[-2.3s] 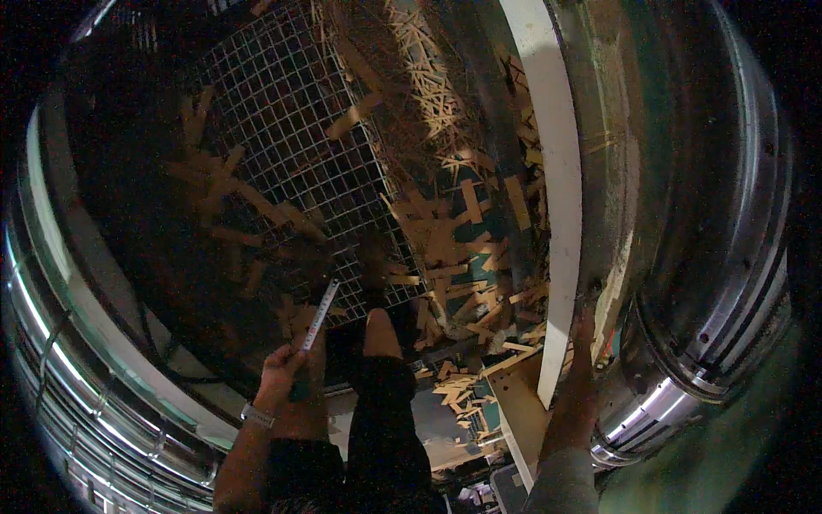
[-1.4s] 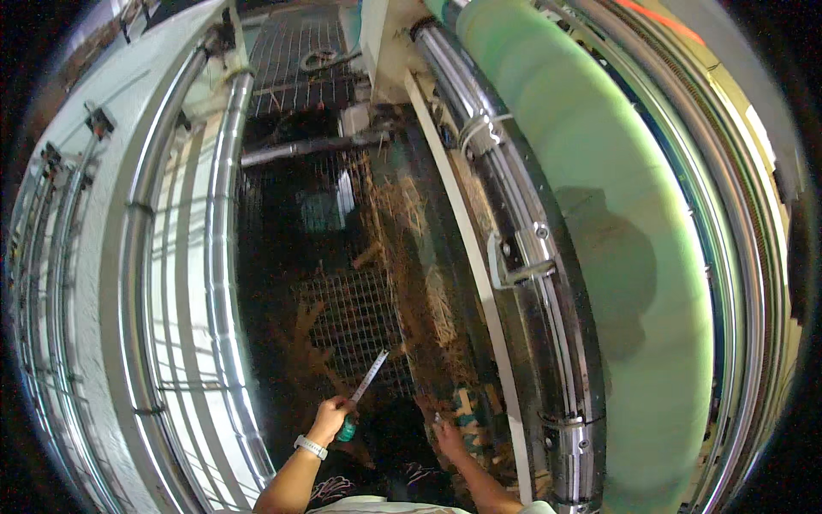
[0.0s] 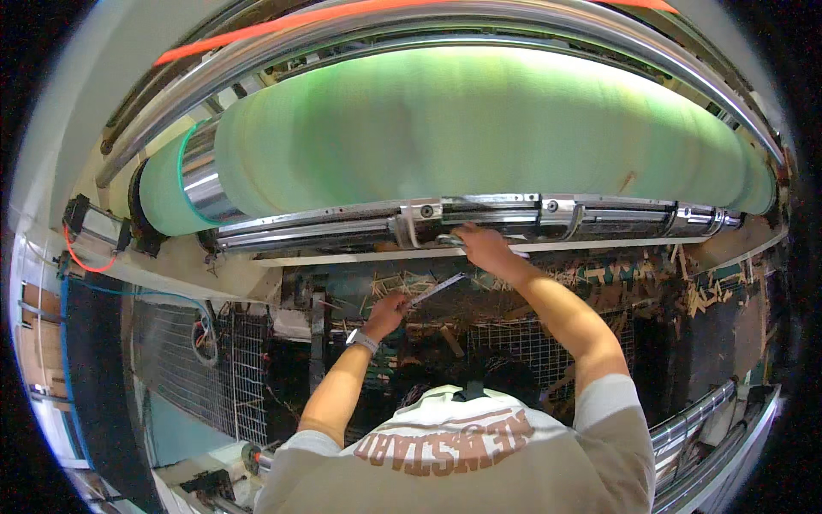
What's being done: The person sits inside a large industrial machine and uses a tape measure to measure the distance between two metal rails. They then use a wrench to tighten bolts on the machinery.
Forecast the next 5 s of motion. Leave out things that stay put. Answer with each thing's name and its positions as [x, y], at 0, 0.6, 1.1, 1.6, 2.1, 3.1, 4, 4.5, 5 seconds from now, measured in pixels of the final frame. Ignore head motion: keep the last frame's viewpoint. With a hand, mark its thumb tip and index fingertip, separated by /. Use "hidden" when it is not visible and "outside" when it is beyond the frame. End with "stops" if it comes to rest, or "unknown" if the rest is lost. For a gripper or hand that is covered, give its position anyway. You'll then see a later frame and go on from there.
green tape measure: [401, 316] [411, 254] [417, 256] [446, 253] [457, 262] [536, 227] [495, 240] [422, 245] [415, 239]
silver hex keys: [452, 236] hidden hidden hidden hidden [536, 355] [529, 352] [507, 325] [501, 265]
steel shaft collar with socket bolt: [420, 220] [397, 220] [406, 225] [433, 223] [461, 213] [470, 208] stops
left hand: [405, 302]/[403, 302] [404, 256]/[404, 253] [413, 259]/[411, 261] [441, 259]/[438, 258] [448, 269]/[450, 262] [531, 228]/[529, 227] [508, 228]/[500, 228] [435, 235]/[427, 233] [430, 223]/[425, 222]
right hand: [465, 246]/[455, 229] [415, 207]/[401, 200] [429, 209]/[412, 206] [463, 207]/[439, 201] [507, 234]/[472, 224] [538, 359]/[536, 345] [530, 357]/[527, 344] [502, 332]/[507, 324] [505, 252]/[501, 253]

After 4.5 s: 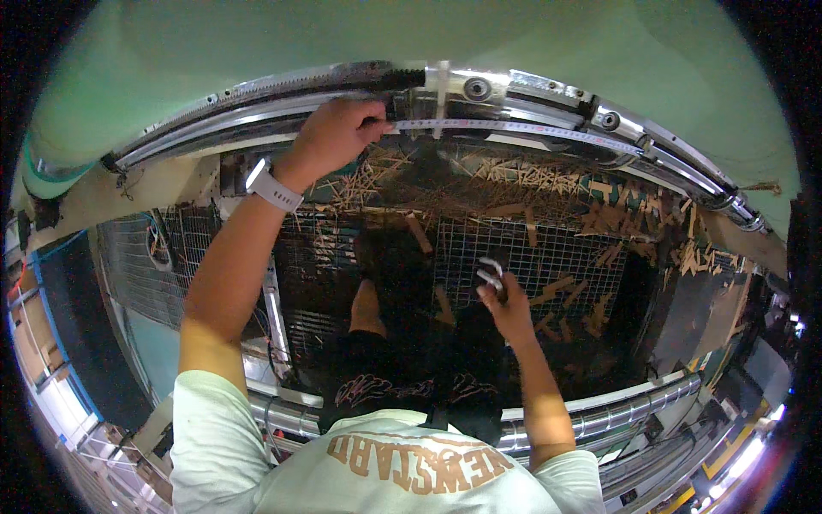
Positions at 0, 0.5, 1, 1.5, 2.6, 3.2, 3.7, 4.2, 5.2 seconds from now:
green tape measure: [365, 144] [355, 131] [350, 135] [348, 138] [339, 137] [332, 133] stops
silver hex keys: [492, 278] [504, 201] [470, 157] [457, 150] [527, 96] [517, 95] stops
steel shaft collar with socket bolt: [467, 93] [467, 93] [467, 93] [467, 93] [498, 85] [488, 85] stops
left hand: [390, 126]/[377, 121] [384, 104]/[376, 101] [384, 107]/[380, 96] [385, 108]/[377, 99] [384, 105]/[374, 101] stops
right hand: [483, 289]/[492, 273] [515, 181]/[508, 179] [491, 120]/[481, 125] [484, 109]/[472, 118] [550, 112]/[533, 89] [538, 111]/[514, 88] [523, 95]/[512, 96] [525, 119]/[515, 104] [525, 120]/[521, 102]

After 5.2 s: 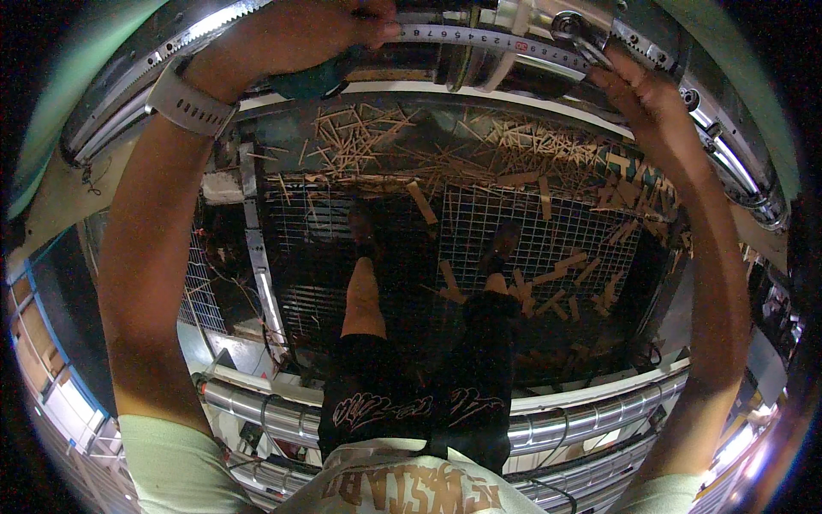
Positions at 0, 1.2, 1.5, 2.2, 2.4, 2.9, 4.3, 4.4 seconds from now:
green tape measure: [315, 80] [312, 79] [311, 79] [304, 78] [307, 85] [602, 227] [699, 196] [699, 194]
silver hex keys: [588, 49] [588, 47] [587, 46] [590, 42] [589, 84] [548, 323] [735, 208] [734, 207]
steel shaft collar with socket bolt: hidden hidden hidden hidden hidden [783, 243] [759, 205] [759, 204]
left hand: [394, 32]/[377, 37] [391, 33]/[372, 36] [390, 32]/[370, 34] [382, 28]/[367, 26] [357, 36]/[344, 30] [634, 219]/[627, 204] [703, 187]/[701, 182] [702, 185]/[701, 180]
right hand: [603, 81]/[592, 57] [608, 72]/[604, 54] [610, 71]/[604, 47] [616, 65]/[590, 33] [610, 121]/[591, 94] [550, 339]/[550, 335] [761, 203]/[753, 202] [761, 203]/[752, 201]

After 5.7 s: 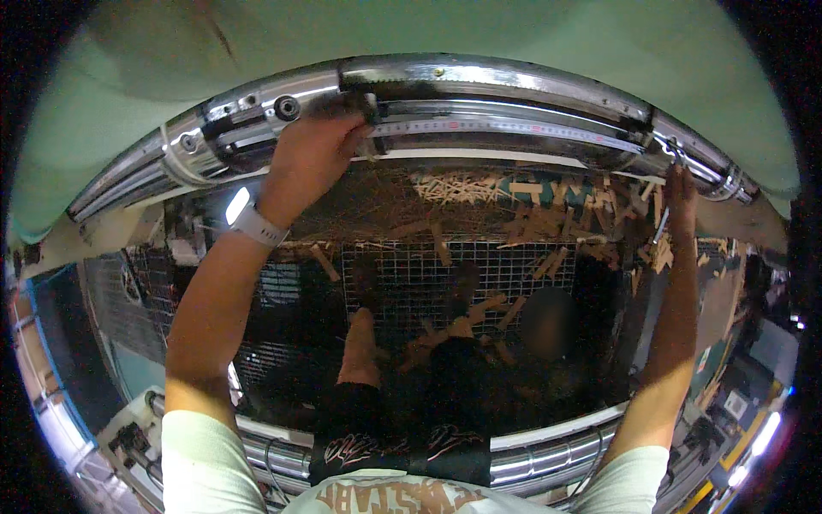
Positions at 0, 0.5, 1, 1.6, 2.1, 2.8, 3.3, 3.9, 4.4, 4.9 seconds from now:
green tape measure: [349, 152] [344, 156] [324, 174] [301, 183] [292, 173] [290, 180] [304, 178] [297, 175] [299, 170] [313, 164]
silver hex keys: [669, 203] [683, 184] [639, 185] [634, 178] [630, 185] [654, 212] [692, 162] [702, 159] [650, 194] [650, 175]
left hand: [361, 134]/[359, 124] [356, 135]/[351, 124] [346, 144]/[344, 130] [336, 148]/[329, 138] [311, 147]/[306, 139] [325, 146]/[322, 140] [338, 145]/[337, 142] [322, 141]/[318, 142] [312, 137]/[314, 131] [338, 133]/[337, 126]
right hand: [672, 174]/[671, 164] [683, 171]/[679, 167] [677, 160]/[666, 161] [672, 156]/[661, 154] [673, 151]/[660, 150] [678, 166]/[669, 169] [701, 160]/[694, 162] [706, 169]/[698, 168] [676, 157]/[667, 165] [660, 162]/[658, 147]

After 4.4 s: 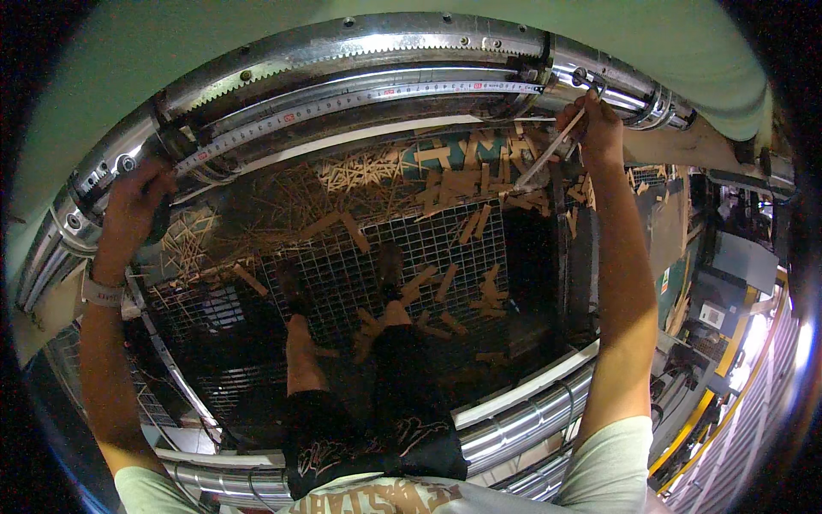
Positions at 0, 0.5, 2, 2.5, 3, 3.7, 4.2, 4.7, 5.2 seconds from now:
green tape measure: [162, 216] [171, 207] [166, 223] [181, 209] stops
silver hex keys: [560, 139] [561, 117] [596, 139] [629, 138] [632, 123] [624, 103] [620, 99] [631, 103] [630, 119]
steel shaft collar with socket bolt: [573, 72] [575, 74] [574, 80] [606, 89] [597, 85] [590, 82] [580, 80] [594, 84] [589, 82]
left hand: [165, 180]/[167, 172] [184, 169]/[184, 161] [185, 170]/[186, 170] [187, 161]/[182, 164] [181, 163]/[178, 168] [181, 159]/[180, 159] [180, 158]/[180, 162] [185, 156]/[185, 164] [178, 157]/[181, 155]
right hand: [586, 92]/[577, 103] [570, 101]/[566, 86] [620, 104]/[615, 103] [634, 104]/[621, 98] [630, 113]/[625, 105] [631, 111]/[623, 95] [635, 109]/[623, 91] [641, 111]/[631, 94] [629, 105]/[627, 95]

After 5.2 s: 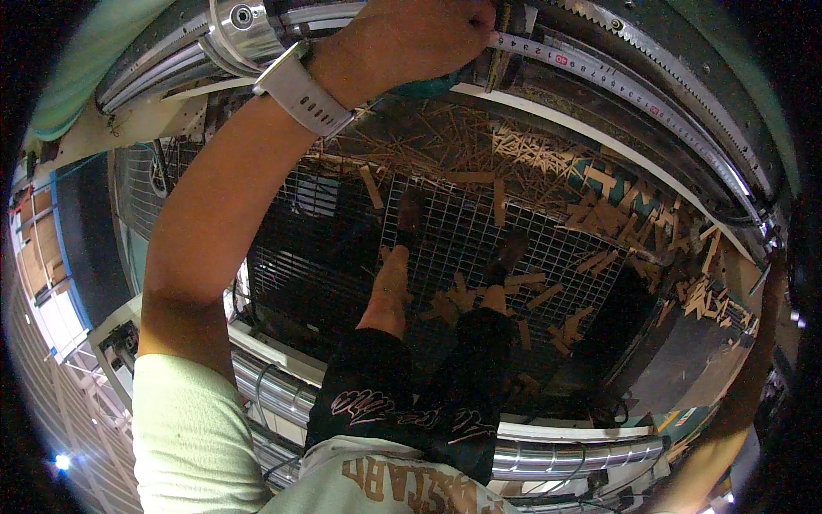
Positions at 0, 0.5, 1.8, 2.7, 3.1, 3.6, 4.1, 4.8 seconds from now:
green tape measure: [432, 85] [426, 83] [669, 260] [731, 251] [722, 245] [703, 216] [709, 214] [707, 209]
silver hex keys: [767, 270] [709, 318] [543, 371] [593, 376] [690, 354] [754, 311] [763, 284] [756, 279]
left hand: [484, 28]/[476, 29] [485, 33]/[474, 33] [693, 243]/[689, 232] [750, 237]/[743, 232] [740, 232]/[732, 221] [720, 200]/[715, 183] [720, 195]/[717, 183] [716, 185]/[714, 173]
right hand: [772, 258]/[775, 248] [734, 310]/[723, 306] [552, 357]/[544, 362] [603, 363]/[594, 364] [697, 346]/[690, 347] [765, 303]/[761, 301] [783, 283]/[778, 277] [779, 282]/[775, 270]

